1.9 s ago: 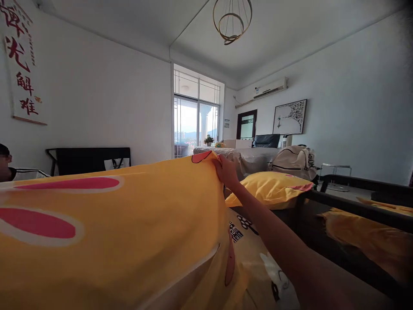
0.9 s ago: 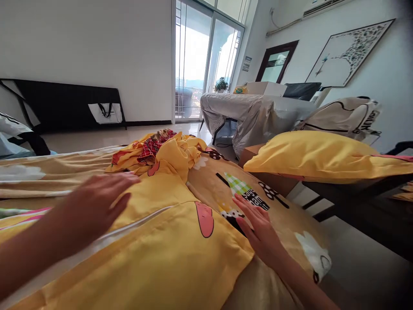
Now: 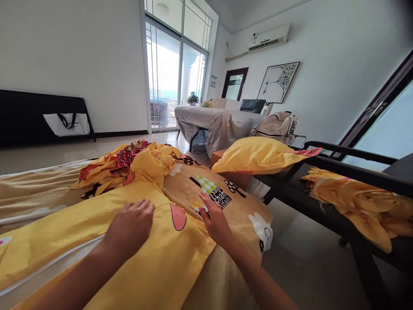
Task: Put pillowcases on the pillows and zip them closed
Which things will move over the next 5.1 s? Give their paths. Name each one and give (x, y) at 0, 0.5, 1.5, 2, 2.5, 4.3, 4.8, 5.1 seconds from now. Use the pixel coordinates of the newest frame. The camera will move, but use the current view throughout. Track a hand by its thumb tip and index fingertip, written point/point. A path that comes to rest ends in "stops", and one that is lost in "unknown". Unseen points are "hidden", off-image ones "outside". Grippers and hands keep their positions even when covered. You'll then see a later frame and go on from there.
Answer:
yellow rabbit-print pillowcase: (97, 245) (107, 236) (87, 242) (29, 270) (17, 273) (85, 245) (90, 240) (91, 239)
white pillow insert: (52, 271) (91, 259) (49, 286) (30, 291) hidden hidden (96, 284) (98, 282)
left hand: (147, 219)/(152, 214) (161, 238)/(166, 220) (130, 240)/(128, 244) unknown
right hand: (199, 211)/(194, 197) (174, 232)/(172, 215) (186, 241)/(185, 225) (114, 299)/(110, 253) (156, 291)/(160, 272) (203, 272)/(209, 279) (205, 277)/(211, 280) (203, 276)/(210, 278)

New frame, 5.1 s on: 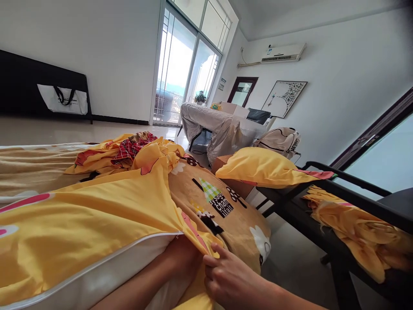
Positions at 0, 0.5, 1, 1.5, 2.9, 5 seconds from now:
yellow rabbit-print pillowcase: (90, 237) (94, 236) (86, 240) (81, 242) (93, 239) (131, 283)
white pillow insert: (91, 284) (97, 282) (91, 290) (86, 294) (99, 287) (129, 245)
right hand: (208, 289)/(215, 292) (200, 288)/(210, 289) (198, 282)/(205, 281) (202, 282)/(212, 288) (204, 288)/(213, 289) (218, 213)/(214, 217)

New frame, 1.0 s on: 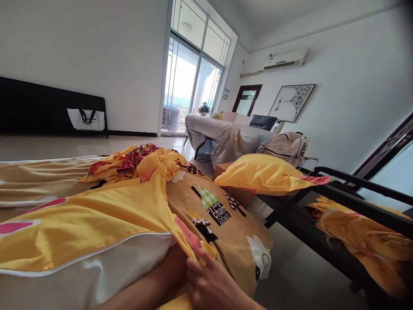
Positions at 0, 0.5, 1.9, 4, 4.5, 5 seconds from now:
yellow rabbit-print pillowcase: (87, 234) (84, 236) (93, 234) (120, 275) (119, 258) (105, 257)
white pillow insert: (87, 277) (82, 280) (93, 275) (121, 241) (123, 244) (115, 236)
left hand: (198, 251)/(196, 257) (198, 252)/(201, 268) (196, 254)/(205, 260) (28, 290)/(35, 284) unknown
right hand: (183, 284)/(190, 284) (186, 283)/(195, 290) (186, 290)/(196, 292) (206, 218)/(203, 222) (197, 206)/(198, 212) (200, 198)/(201, 195)

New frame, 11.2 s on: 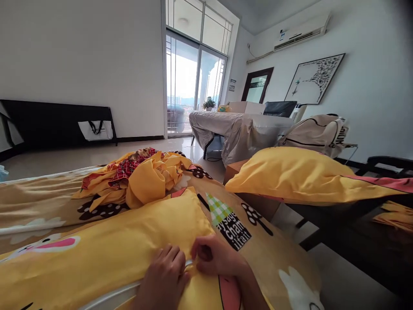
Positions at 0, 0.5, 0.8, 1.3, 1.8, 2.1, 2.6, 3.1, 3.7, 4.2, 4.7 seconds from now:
yellow rabbit-print pillowcase: (113, 263) (112, 263) (113, 266) (114, 262) (116, 255) (116, 255) (115, 259) (98, 280) outside outside outside
left hand: (181, 270)/(184, 273) (188, 271)/(193, 280) (187, 278)/(192, 287) (190, 262)/(198, 266) (190, 259)/(195, 263) (191, 257)/(192, 259) (167, 255)/(168, 264) (156, 257)/(161, 258) (75, 295)/(79, 309) (74, 299)/outside outside
right hand: (204, 266)/(193, 259) (203, 268)/(196, 269) (200, 268)/(197, 269) (198, 263)/(198, 262) (199, 262)/(200, 261) (199, 266)/(197, 254) (203, 263)/(197, 260) (177, 260)/(174, 268) (183, 264)/(174, 267) (120, 295)/(116, 299) outside

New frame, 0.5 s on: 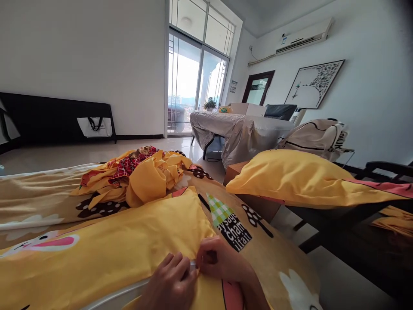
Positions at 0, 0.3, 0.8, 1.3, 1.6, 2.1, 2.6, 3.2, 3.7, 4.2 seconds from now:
yellow rabbit-print pillowcase: (113, 263) (113, 265) (115, 261) (117, 255) (117, 255) (115, 258) (98, 280) outside outside outside
left hand: (190, 272)/(195, 281) (189, 279)/(194, 289) (192, 262)/(199, 267) (192, 259)/(197, 264) (192, 258)/(194, 259) (169, 255)/(169, 264) (159, 257)/(163, 259) (75, 295)/(79, 309) (74, 300)/outside outside
right hand: (205, 269)/(198, 270) (201, 269)/(198, 270) (200, 264)/(199, 263) (201, 263)/(202, 262) (200, 267)/(198, 255) (204, 264)/(198, 261) (178, 260)/(176, 269) (185, 265)/(176, 267) (120, 295)/(116, 299) outside

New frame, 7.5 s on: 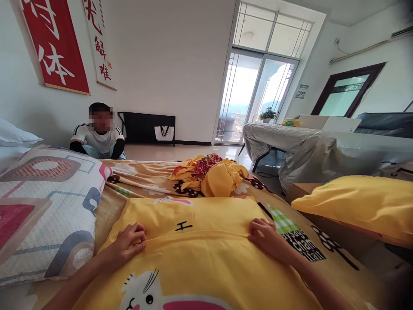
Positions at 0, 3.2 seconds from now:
yellow rabbit-print pillowcase: (197, 254) (205, 246)
left hand: (147, 243)/(142, 248) (178, 217)/(178, 194)
right hand: (247, 235)/(252, 238) (263, 206)/(257, 196)

